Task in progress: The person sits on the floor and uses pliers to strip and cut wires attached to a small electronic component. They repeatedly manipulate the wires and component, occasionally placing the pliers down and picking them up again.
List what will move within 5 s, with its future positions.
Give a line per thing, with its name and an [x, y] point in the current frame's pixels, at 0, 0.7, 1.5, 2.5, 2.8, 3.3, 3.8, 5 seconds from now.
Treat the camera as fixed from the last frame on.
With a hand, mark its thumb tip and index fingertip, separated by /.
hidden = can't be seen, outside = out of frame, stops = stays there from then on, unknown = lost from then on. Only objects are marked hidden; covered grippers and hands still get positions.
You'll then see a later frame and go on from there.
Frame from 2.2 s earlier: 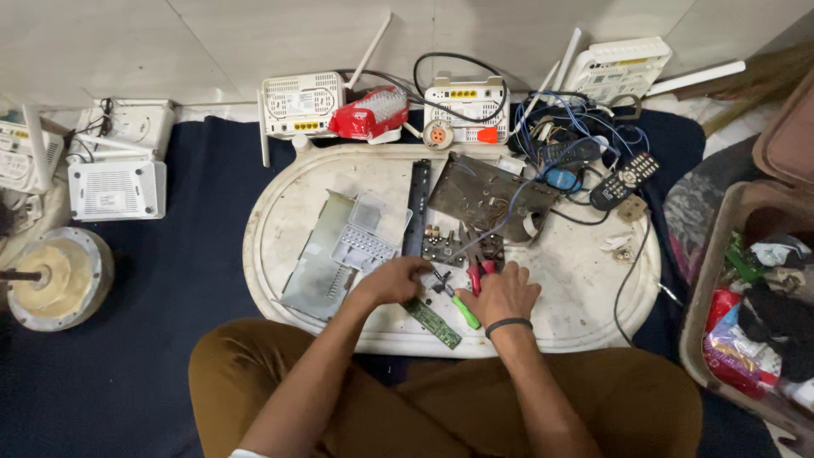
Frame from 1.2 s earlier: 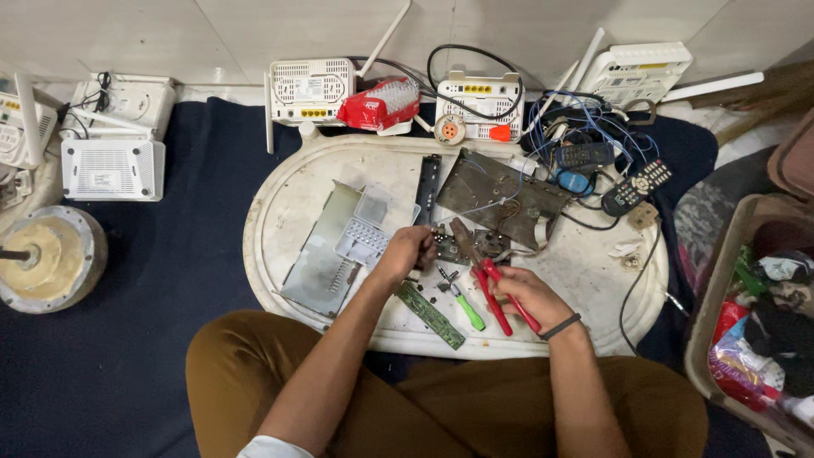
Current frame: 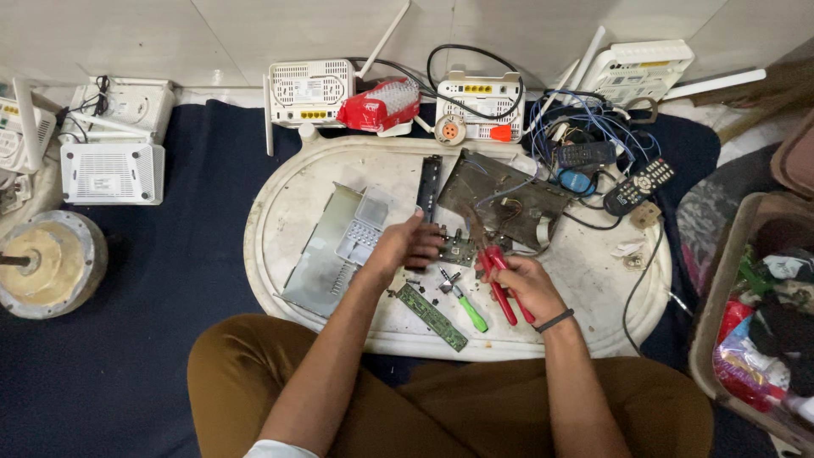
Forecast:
thin blue wire: [483, 202] [491, 200] [503, 196] [477, 183] [480, 198] [482, 212] [487, 200] [496, 200]
left hand: [421, 212]/[440, 233] [435, 219]/[456, 225] [462, 242]/[460, 228] [424, 210]/[422, 199] [434, 224]/[442, 214] [426, 240]/[450, 230] [438, 240]/[442, 242] [468, 254]/[470, 229]

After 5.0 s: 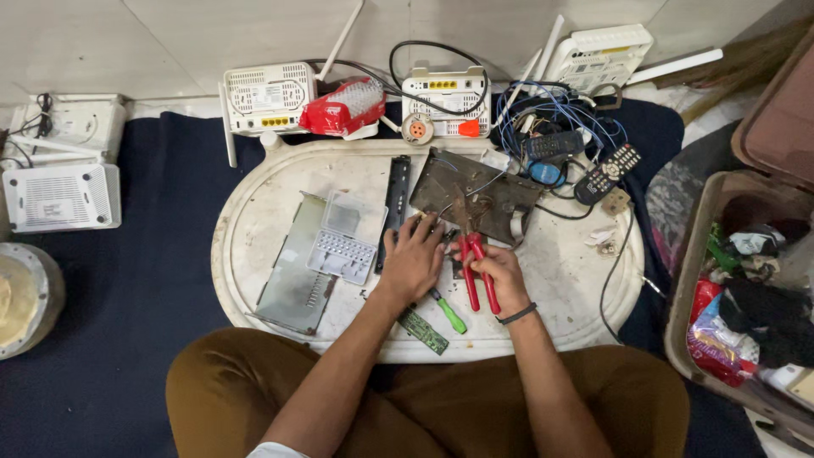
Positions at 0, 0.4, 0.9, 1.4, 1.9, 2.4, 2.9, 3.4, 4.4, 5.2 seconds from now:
red-handled pliers: [471, 244] [471, 244] [471, 243] [468, 234] [452, 244] [471, 240] [454, 249] [449, 251] [456, 249] [455, 257]
thin blue wire: [466, 195] [470, 198] [466, 199] [449, 200] [450, 188] [450, 199] [458, 197] [457, 201] [454, 211] [460, 211]
left hand: [442, 251]/[442, 225] [443, 250]/[441, 225] [426, 241]/[436, 229] [403, 211]/[398, 197] [395, 206]/[391, 192] [394, 230]/[403, 215] [425, 221]/[425, 220] [419, 222]/[421, 220] [409, 208]/[430, 229] [419, 230]/[433, 224]
right hand: [477, 264]/[466, 263] [477, 264]/[465, 265] [477, 263]/[464, 259] [479, 268]/[466, 254] [474, 277]/[452, 256] [478, 267]/[467, 256] [460, 274]/[450, 265] [452, 273]/[442, 262] [448, 262]/[451, 266] [452, 273]/[445, 268]

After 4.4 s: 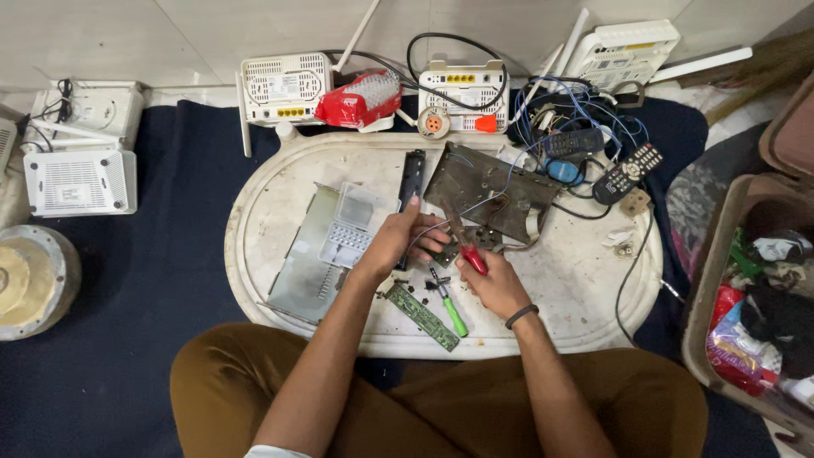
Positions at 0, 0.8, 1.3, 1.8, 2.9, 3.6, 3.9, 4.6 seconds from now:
red-handled pliers: [467, 248] [466, 257] [463, 256] [466, 252] [461, 253] stops
thin blue wire: [466, 210] [472, 210] [472, 210] [472, 211] [468, 211] [469, 213] [469, 215] [453, 233]
left hand: [420, 206]/[441, 227] [430, 228]/[444, 222] [428, 231]/[441, 227] [432, 226]/[444, 223] stops

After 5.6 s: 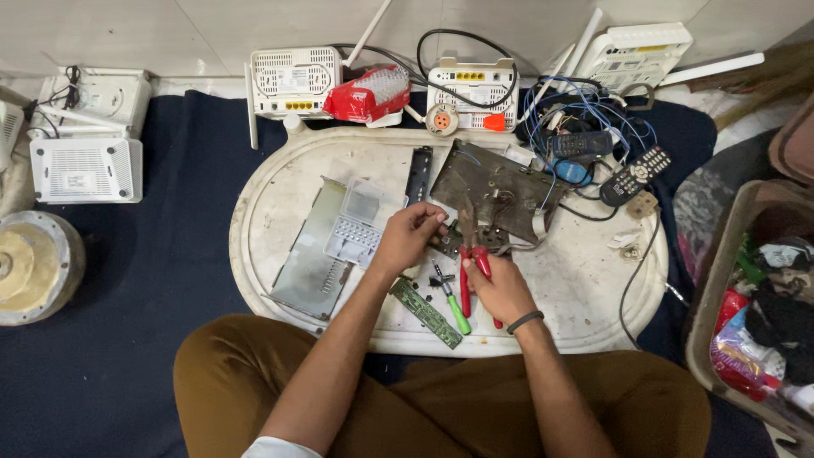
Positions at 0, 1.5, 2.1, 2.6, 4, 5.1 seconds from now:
thin blue wire: [454, 225] [465, 235] [472, 240] [466, 254] [442, 238] [447, 216]
left hand: [442, 218]/[445, 220] [461, 241]/[460, 237] [468, 246]/[467, 249] [468, 252]/[473, 252] [439, 238]/[441, 238] [441, 216]/[444, 214]
right hand: [465, 261]/[467, 269] [478, 245]/[489, 237] [481, 243]/[487, 234] [479, 249]/[482, 241] [474, 276]/[489, 266] [471, 284]/[462, 259]

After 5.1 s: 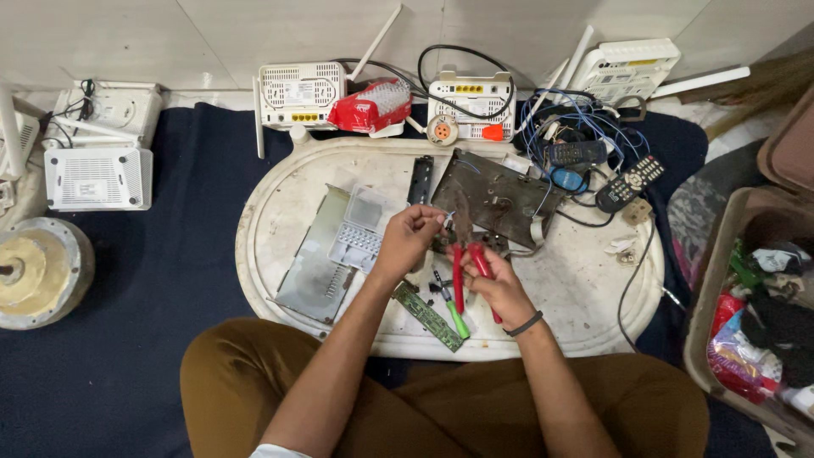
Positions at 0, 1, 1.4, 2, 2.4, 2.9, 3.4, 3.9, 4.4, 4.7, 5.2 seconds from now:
left hand: [442, 219]/[445, 218] [441, 224]/[439, 226] [440, 221]/[441, 223] [442, 219]/[442, 237] [443, 225]/[450, 255] [443, 233]/[454, 249] [456, 221]/[456, 234] [457, 227]/[453, 219] stops
right hand: [471, 286]/[462, 261] [475, 279]/[463, 254] [476, 272]/[466, 254] [466, 273]/[475, 244] [453, 272]/[461, 264] [455, 272]/[462, 256] [465, 270]/[465, 250] [471, 273]/[474, 265] [472, 270]/[471, 255] stops

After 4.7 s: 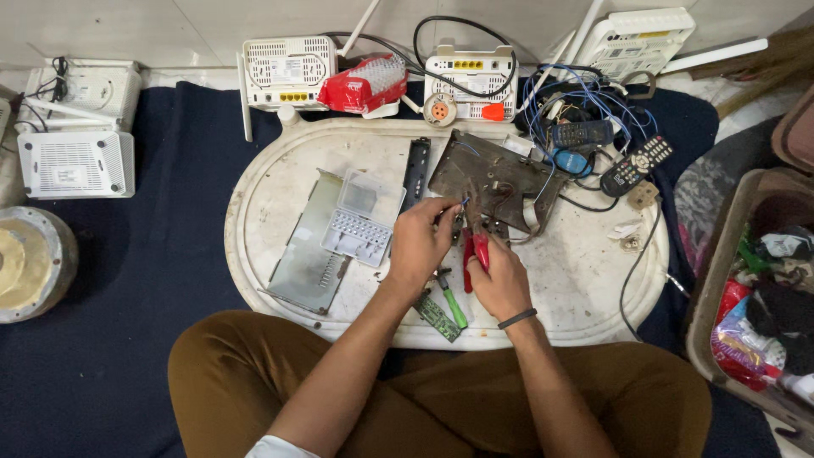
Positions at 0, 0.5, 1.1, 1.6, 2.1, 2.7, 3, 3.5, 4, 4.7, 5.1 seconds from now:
red-handled pliers: [476, 238] [475, 238] [474, 239] [481, 248] [473, 245] [472, 245] [471, 251] [472, 246] [474, 241] [477, 237] [497, 229]
left hand: [455, 208]/[455, 201] [453, 213]/[457, 202] [452, 211]/[457, 203] [471, 204]/[473, 239] [453, 214]/[459, 243] [452, 208]/[457, 239] [442, 197]/[439, 231] [442, 201]/[441, 235] [441, 201]/[447, 232] [449, 200]/[440, 228] [441, 209]/[431, 240]
right hand: [473, 258]/[475, 236] [473, 258]/[474, 242] [471, 261]/[476, 222] [463, 255]/[459, 250] [460, 261]/[462, 253] [457, 257]/[462, 249] [464, 275]/[459, 261] [464, 271]/[463, 257] [468, 258]/[473, 240] [479, 259]/[483, 227] [492, 246]/[492, 232]

